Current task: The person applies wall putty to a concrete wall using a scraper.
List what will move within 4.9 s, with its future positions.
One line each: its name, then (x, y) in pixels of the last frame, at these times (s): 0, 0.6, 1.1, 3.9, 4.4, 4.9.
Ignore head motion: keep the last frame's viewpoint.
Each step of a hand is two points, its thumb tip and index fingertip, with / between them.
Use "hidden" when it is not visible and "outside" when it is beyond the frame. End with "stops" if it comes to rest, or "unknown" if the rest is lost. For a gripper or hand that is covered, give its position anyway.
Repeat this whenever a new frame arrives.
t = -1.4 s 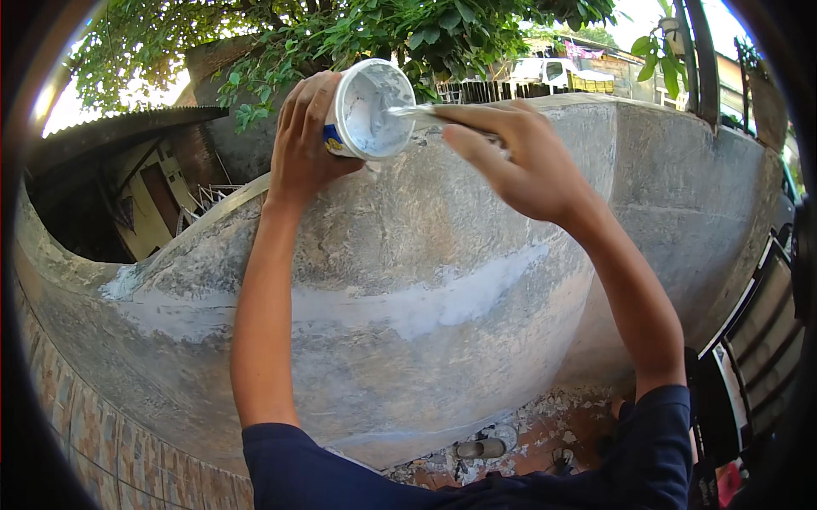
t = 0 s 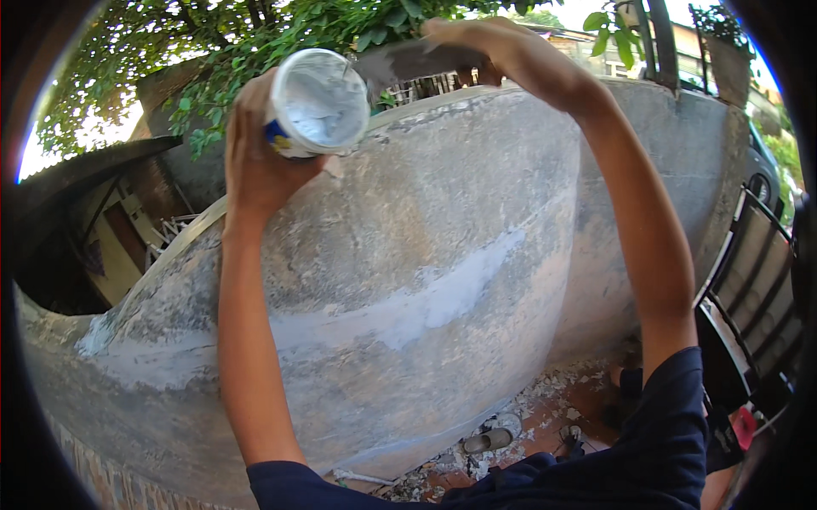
white putty tub with blue label: (317, 105) (234, 130) (190, 152) hidden (206, 152) (212, 146)
flat metal putty scraper: (415, 61) (563, 233) (550, 239) (531, 287) (534, 256) (556, 284)
left hand: (329, 143)/(282, 70) (235, 124)/(221, 114) (182, 147)/(171, 147) unknown
right hand: (438, 44)/(427, 59) (585, 228)/(556, 223) (558, 241)/(545, 232) (529, 303)/(528, 284) (524, 274)/(526, 254) (575, 284)/(549, 280)

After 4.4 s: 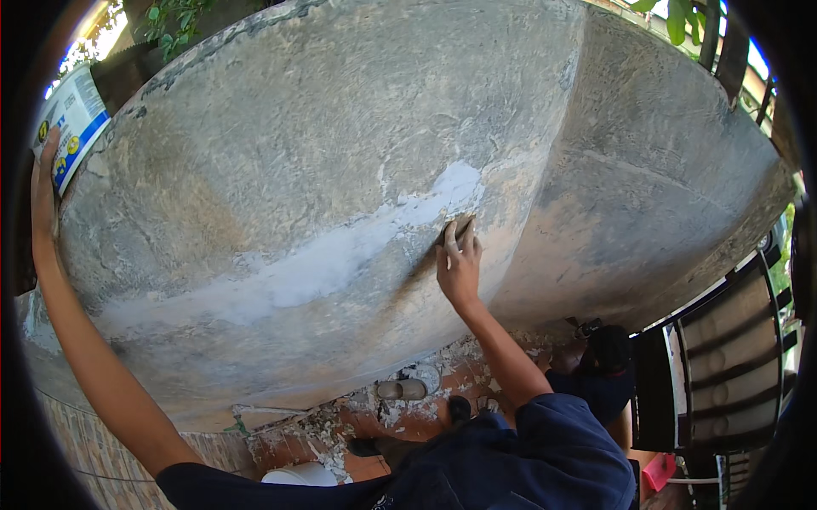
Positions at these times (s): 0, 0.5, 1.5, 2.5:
flat metal putty scraper: (460, 226) (469, 280) (432, 337) (456, 175)
right hand: (439, 245)/(448, 221) (492, 291)/(463, 268) (430, 346)/(427, 324) (433, 213)/(450, 175)

